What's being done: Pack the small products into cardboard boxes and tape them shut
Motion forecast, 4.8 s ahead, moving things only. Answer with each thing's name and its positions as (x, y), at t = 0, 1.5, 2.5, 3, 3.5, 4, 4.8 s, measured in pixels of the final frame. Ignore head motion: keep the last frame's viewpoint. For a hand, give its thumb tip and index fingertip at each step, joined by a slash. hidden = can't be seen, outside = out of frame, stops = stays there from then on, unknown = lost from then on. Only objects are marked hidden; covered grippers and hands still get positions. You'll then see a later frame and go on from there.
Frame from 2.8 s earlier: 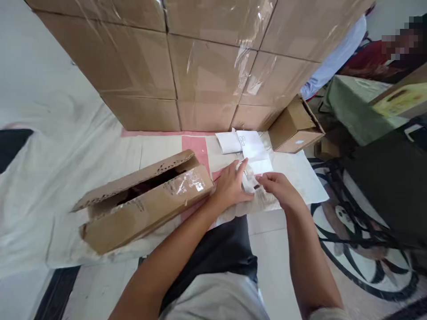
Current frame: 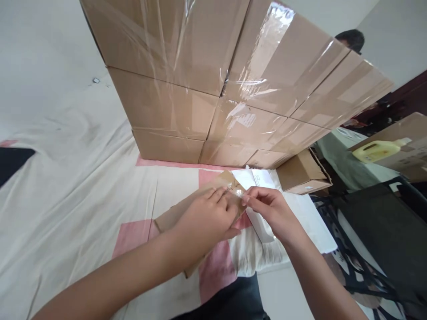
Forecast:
brown cardboard box: (197, 218) (199, 221) (203, 221) (201, 222) (210, 214) (215, 218) (215, 218)
white label sheet: (266, 180) (266, 180) (266, 180) (266, 180) (261, 182) (264, 185) (270, 188)
strip of clear tape: (238, 193) (230, 192) (236, 192) (229, 196) (255, 197) stops
left hand: (236, 227)/(231, 204) (232, 217)/(224, 208) (233, 221)/(222, 209) (232, 221)/(223, 213) (215, 229)/(236, 207) (292, 231)/(292, 236) (259, 189)/(260, 182)
right hand: (242, 197)/(252, 209) (234, 189)/(241, 193) (239, 195)/(260, 202) (256, 213)/(254, 205) (254, 185)/(265, 172) (261, 180)/(271, 170) (265, 185)/(262, 185)

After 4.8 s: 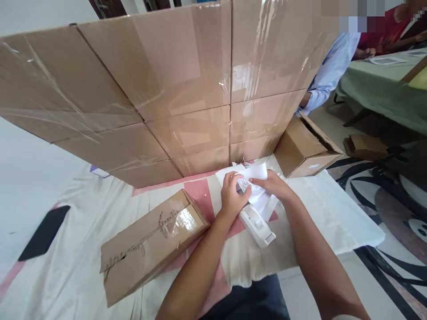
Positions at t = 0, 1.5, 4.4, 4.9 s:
white label sheet: (257, 182) (254, 171) (262, 181) (262, 181)
small white label: (242, 185) (233, 181) (240, 192) (203, 232)
left hand: (246, 186)/(243, 179) (236, 179)/(237, 179) (148, 281)/(152, 280) (118, 252)/(128, 249)
right hand: (248, 181)/(249, 181) (254, 171)/(264, 153) (241, 192)/(244, 196) (209, 233)/(211, 233)

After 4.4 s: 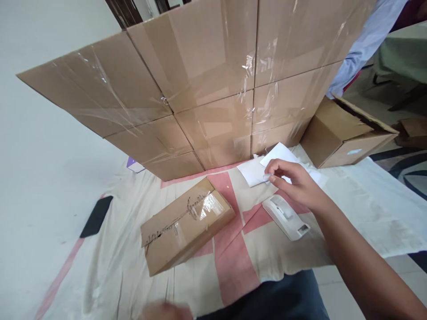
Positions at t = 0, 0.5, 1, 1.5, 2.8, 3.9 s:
small white label: (268, 177) (231, 218) (227, 223) stops
left hand: (183, 259)/(186, 259) (157, 231)/(165, 229) (156, 228)/(164, 229) (157, 227)/(164, 228) (159, 228)/(165, 229) (163, 230)/(166, 229)
right hand: (270, 177)/(273, 181) (237, 219)/(240, 218) (234, 220)/(237, 226) (234, 217)/(234, 224) (240, 214)/(232, 224) (227, 215)/(232, 217)

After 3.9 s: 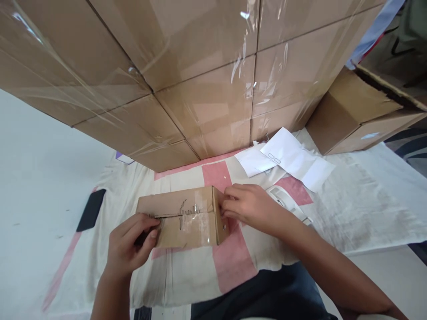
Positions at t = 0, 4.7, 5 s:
brown cardboard box: (182, 219) (320, 243) (320, 243)
brown cardboard box: hidden (161, 237) (105, 292)
purple tissue pack: (124, 158) hidden (53, 284)
left hand: (154, 229)/(157, 227) outside unknown
right hand: (223, 211)/(229, 211) (152, 290)/(167, 248) outside/(68, 221)

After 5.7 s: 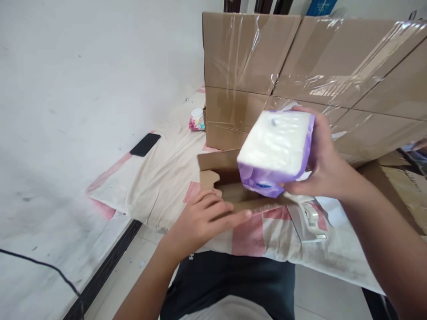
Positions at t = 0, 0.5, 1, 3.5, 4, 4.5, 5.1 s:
brown cardboard box: (230, 185) (252, 213) (251, 224) (247, 199) stops
purple tissue pack: (276, 151) (249, 206) (234, 217) (248, 197) stops
strip of clear tape: hidden hidden hidden hidden (327, 253) (319, 252) (320, 263)
left hand: (226, 213)/(246, 210) (233, 243)/(241, 245) (238, 263)/(245, 264) unknown
right hand: (273, 182)/(286, 111) (259, 222)/(239, 190) (241, 220)/(237, 211) (320, 220)/(334, 242) (330, 250)/(353, 282) (318, 245)/(333, 273) (324, 261)/(329, 283)

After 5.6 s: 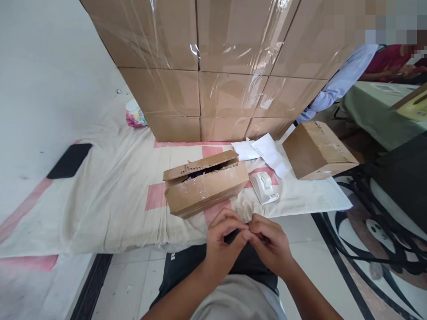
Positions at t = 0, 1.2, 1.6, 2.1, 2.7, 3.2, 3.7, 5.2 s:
brown cardboard box: (205, 183) (204, 175) (204, 175) (202, 176) (202, 177) (201, 179) (201, 180) (192, 169)
white label sheet: (270, 154) (270, 154) (270, 154) (270, 154) (270, 154) (270, 154) (270, 154) (262, 150)
strip of clear tape: (246, 228) (188, 182) (189, 184) (188, 181) (184, 182) (184, 182) (186, 181) (179, 166)
left hand: (252, 233)/(249, 231) (186, 178)/(186, 175) (192, 179)/(189, 175) (196, 180)/(193, 172) (196, 180)/(192, 170) (196, 177)/(188, 161) (191, 167)/(187, 158) (261, 161)/(263, 154)
right hand: (248, 233)/(252, 245) (212, 173)/(207, 165) (214, 173)/(208, 166) (214, 173)/(209, 167) (214, 174)/(209, 169) (214, 173)/(208, 169) (214, 174)/(209, 169) (259, 162)/(269, 143)

